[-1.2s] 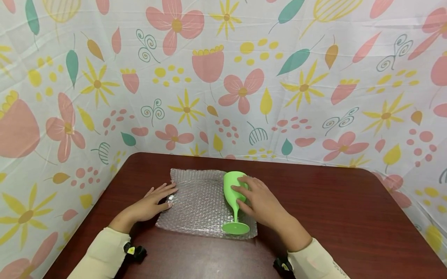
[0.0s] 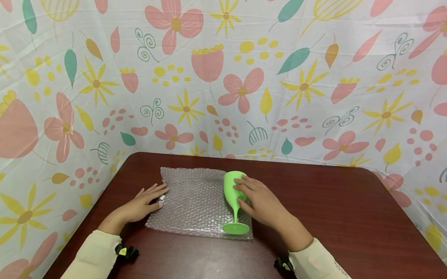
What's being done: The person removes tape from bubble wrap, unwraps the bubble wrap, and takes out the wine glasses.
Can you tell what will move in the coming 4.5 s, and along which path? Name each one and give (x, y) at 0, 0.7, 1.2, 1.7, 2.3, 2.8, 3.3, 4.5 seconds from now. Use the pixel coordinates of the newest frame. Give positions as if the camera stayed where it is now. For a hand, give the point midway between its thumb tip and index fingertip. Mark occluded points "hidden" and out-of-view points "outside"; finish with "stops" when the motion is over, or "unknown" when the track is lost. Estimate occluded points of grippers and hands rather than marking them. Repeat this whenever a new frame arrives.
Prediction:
green plastic wine glass: (235, 200) (237, 200) (240, 200) (242, 200) (244, 201) stops
right hand: (242, 195) (244, 195) (244, 194) (246, 195) (249, 195) (253, 195) (256, 195) (258, 196)

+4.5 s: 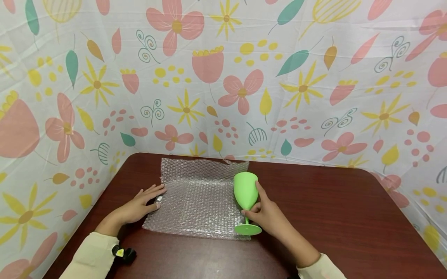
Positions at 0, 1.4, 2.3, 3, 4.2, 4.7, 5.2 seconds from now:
green plastic wine glass: (246, 201) (244, 190) (258, 177) (279, 172) (284, 173) stops
right hand: (257, 196) (256, 195) (263, 193) (277, 183) (284, 182) stops

